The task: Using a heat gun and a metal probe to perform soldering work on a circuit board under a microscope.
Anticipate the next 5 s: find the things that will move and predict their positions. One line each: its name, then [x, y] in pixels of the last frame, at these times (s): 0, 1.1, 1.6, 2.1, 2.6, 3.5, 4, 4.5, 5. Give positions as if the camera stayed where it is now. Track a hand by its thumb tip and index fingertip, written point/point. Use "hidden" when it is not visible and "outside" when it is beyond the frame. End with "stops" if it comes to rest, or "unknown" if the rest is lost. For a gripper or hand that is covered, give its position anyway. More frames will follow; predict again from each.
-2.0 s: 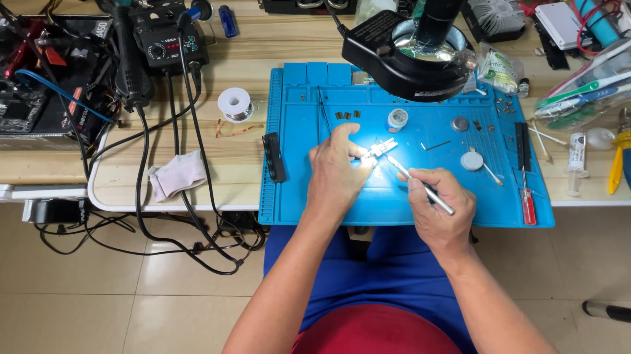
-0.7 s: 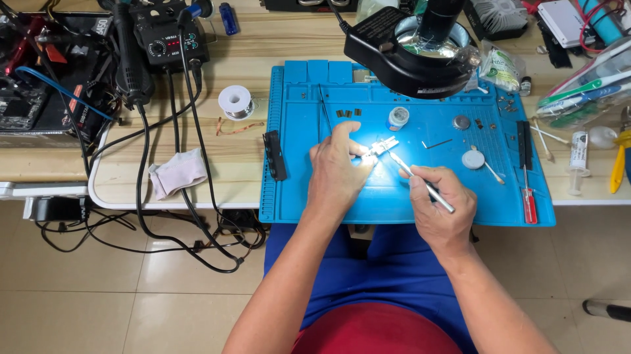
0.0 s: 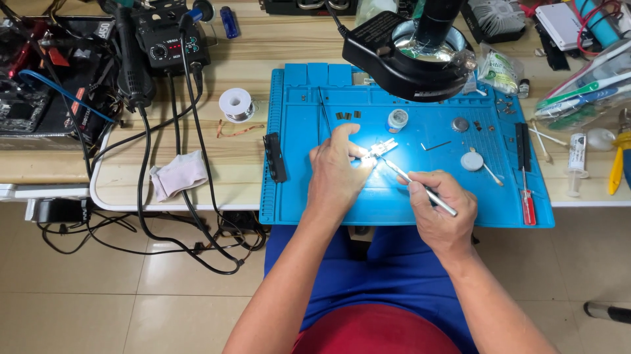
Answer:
silver metal craft knife probe: [419, 187] [422, 183] [419, 184] [419, 184] [437, 184] [433, 187] [430, 185] [440, 187] [416, 183]
right hand: [412, 178]/[408, 177] [416, 175]/[411, 172] [412, 176]/[407, 175] [411, 176]/[408, 172] [430, 177]/[427, 169] [426, 179]/[423, 177] [424, 179]/[420, 176] [433, 182]/[431, 175] [412, 182]/[408, 169]

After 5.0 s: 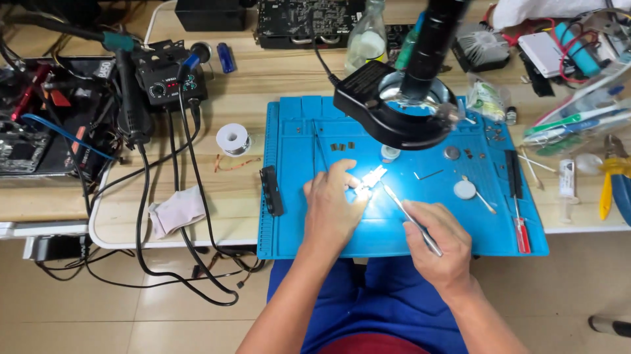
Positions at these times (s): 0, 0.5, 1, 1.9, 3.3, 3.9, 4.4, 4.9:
silver metal craft knife probe: [411, 219] [406, 216] [396, 212] [398, 217] [409, 221] [413, 222] [418, 218] [417, 217]
right hand: [407, 218]/[403, 206] [403, 221]/[397, 208] [397, 223]/[392, 212] [401, 226]/[392, 217] [403, 215]/[398, 209] [402, 218]/[398, 209] [408, 211]/[403, 204] [406, 211]/[402, 203]

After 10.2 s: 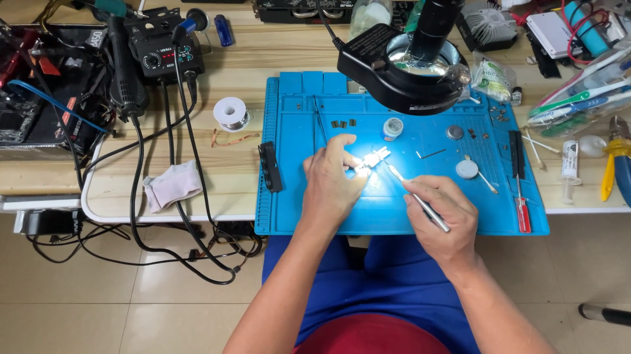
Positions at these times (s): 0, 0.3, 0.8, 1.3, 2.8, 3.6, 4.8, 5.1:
silver metal craft knife probe: [417, 197] [415, 197] [410, 199] [418, 197] [412, 197] [419, 196] [425, 199] [431, 199]
right hand: [409, 191]/[403, 182] [407, 192]/[399, 183] [401, 192]/[395, 186] [407, 191]/[403, 184] [401, 192]/[398, 185] [410, 190]/[405, 184] [415, 195]/[412, 188] [421, 197]/[418, 186]

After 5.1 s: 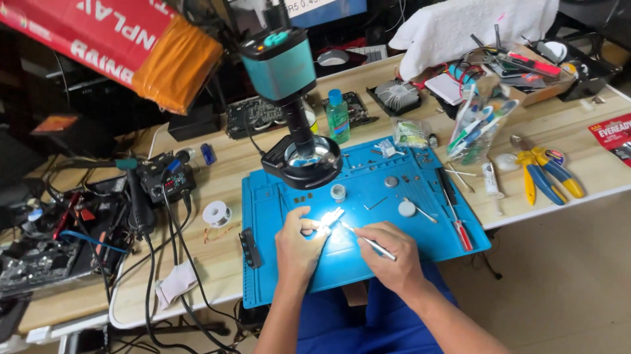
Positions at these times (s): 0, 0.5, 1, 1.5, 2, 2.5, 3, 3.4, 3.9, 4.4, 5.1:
silver metal craft knife probe: [368, 240] [369, 240] [367, 241] [364, 242] [370, 240] [379, 221] [378, 221] [380, 222] [378, 227] [367, 238] [351, 242]
left hand: [327, 231]/[309, 208] [328, 232]/[311, 209] [327, 231]/[310, 209] [328, 232]/[312, 209] [328, 232]/[311, 208] [326, 230]/[312, 208] [326, 232]/[316, 211] [322, 239]/[309, 205] [346, 231]/[304, 194] [335, 239]/[292, 200] [320, 237]/[298, 207]
right hand: [360, 241]/[354, 233] [362, 237]/[355, 233] [358, 238]/[352, 235] [357, 239]/[351, 236] [361, 236]/[353, 231] [369, 223]/[369, 213] [368, 223]/[369, 212] [371, 226]/[372, 214] [371, 228]/[369, 220] [360, 235]/[355, 230] [345, 240]/[339, 234]

